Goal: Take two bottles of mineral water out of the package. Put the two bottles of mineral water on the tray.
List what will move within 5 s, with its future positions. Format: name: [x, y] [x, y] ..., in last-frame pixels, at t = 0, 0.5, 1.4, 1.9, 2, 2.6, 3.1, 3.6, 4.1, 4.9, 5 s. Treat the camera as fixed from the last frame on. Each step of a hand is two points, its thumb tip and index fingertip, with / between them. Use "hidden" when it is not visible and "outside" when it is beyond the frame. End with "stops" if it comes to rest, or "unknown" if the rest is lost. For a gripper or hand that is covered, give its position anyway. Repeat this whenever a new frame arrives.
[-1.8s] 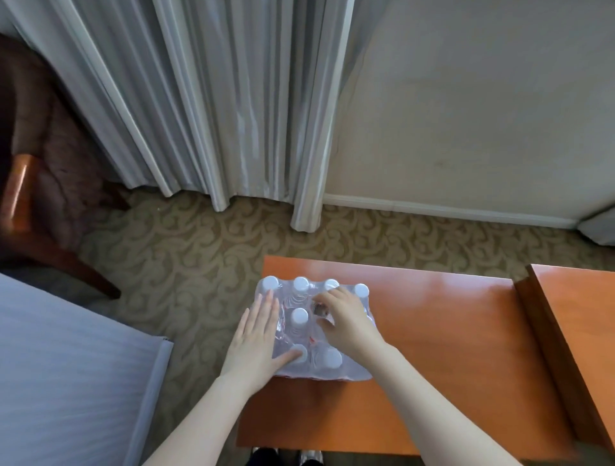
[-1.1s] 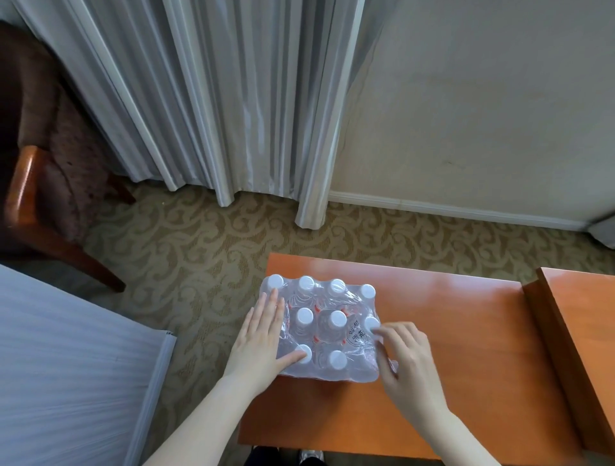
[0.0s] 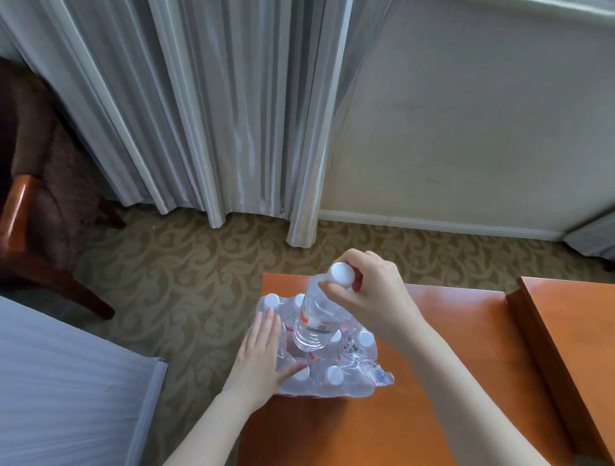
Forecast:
clear water bottle with white cap: [320, 313] [327, 327] [277, 290] [282, 293] [283, 291] [368, 250] outside hidden hidden hidden hidden
clear water bottle with white cap: [332, 344] [332, 344] [323, 341] [332, 333] [344, 320] [528, 303] outside hidden hidden hidden hidden
left hand: [308, 360]/[275, 307] [349, 299]/[364, 277] [292, 251]/[291, 255] [298, 248]/[298, 251] [301, 241]/[297, 247] [422, 165]/[404, 186] outside unknown
right hand: [321, 283]/[335, 280] [322, 274]/[345, 272] [331, 347]/[334, 332] [330, 321]/[346, 315] [346, 296]/[364, 298] [533, 180]/[525, 199] outside unknown

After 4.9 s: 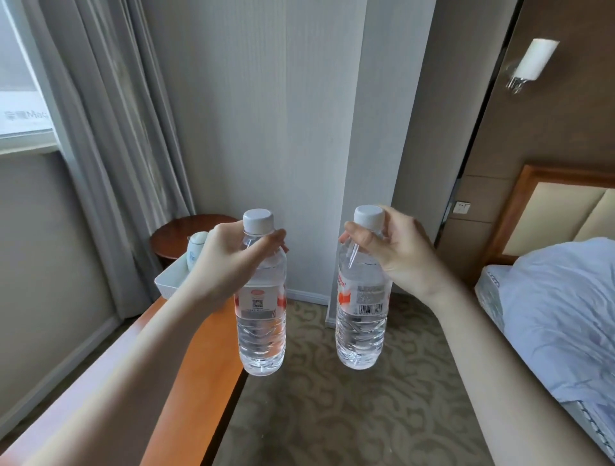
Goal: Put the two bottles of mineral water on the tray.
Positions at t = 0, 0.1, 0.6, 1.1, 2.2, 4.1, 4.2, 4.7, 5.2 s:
clear water bottle with white cap: [260, 299] [274, 271] [260, 222] [229, 202] [232, 253] [226, 251] [219, 246] [181, 247] [169, 259]
clear water bottle with white cap: [362, 294] [362, 256] [307, 203] [259, 188] [240, 242] [233, 242] [227, 235] [189, 234] [176, 249]
left hand: [277, 230]/[282, 248] [291, 213]/[288, 230] [263, 188]/[265, 198] [229, 179]/[228, 188] [236, 247]/[226, 247] [217, 242]/[210, 249] [213, 239]/[207, 245] [174, 238]/[168, 242] [159, 249]/[154, 255]
right hand: [346, 224]/[347, 227] [346, 197]/[346, 202] [292, 171]/[296, 177] [246, 167]/[248, 172] [236, 243]/[230, 244] [228, 241]/[227, 239] [221, 233]/[221, 230] [179, 229]/[178, 227] [167, 245]/[166, 242]

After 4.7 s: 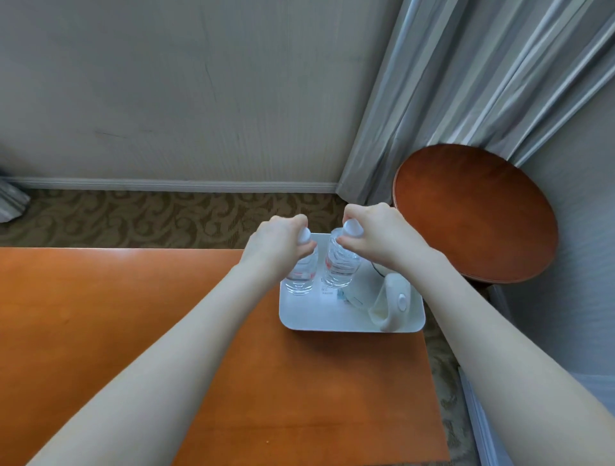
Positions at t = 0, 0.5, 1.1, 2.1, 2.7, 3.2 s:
clear water bottle with white cap: [302, 264] [303, 242] stops
clear water bottle with white cap: [342, 257] [330, 240] [328, 242] stops
left hand: [314, 237]/[298, 235] [311, 216]/[299, 216] [318, 228]/[302, 212] [314, 220]/[296, 220] [315, 224]/[297, 221] [309, 232]/[290, 224]
right hand: [338, 234]/[347, 225] [328, 220]/[336, 214] [329, 240]/[330, 213] [325, 218]/[337, 213] [325, 222]/[336, 214] [327, 229]/[337, 208]

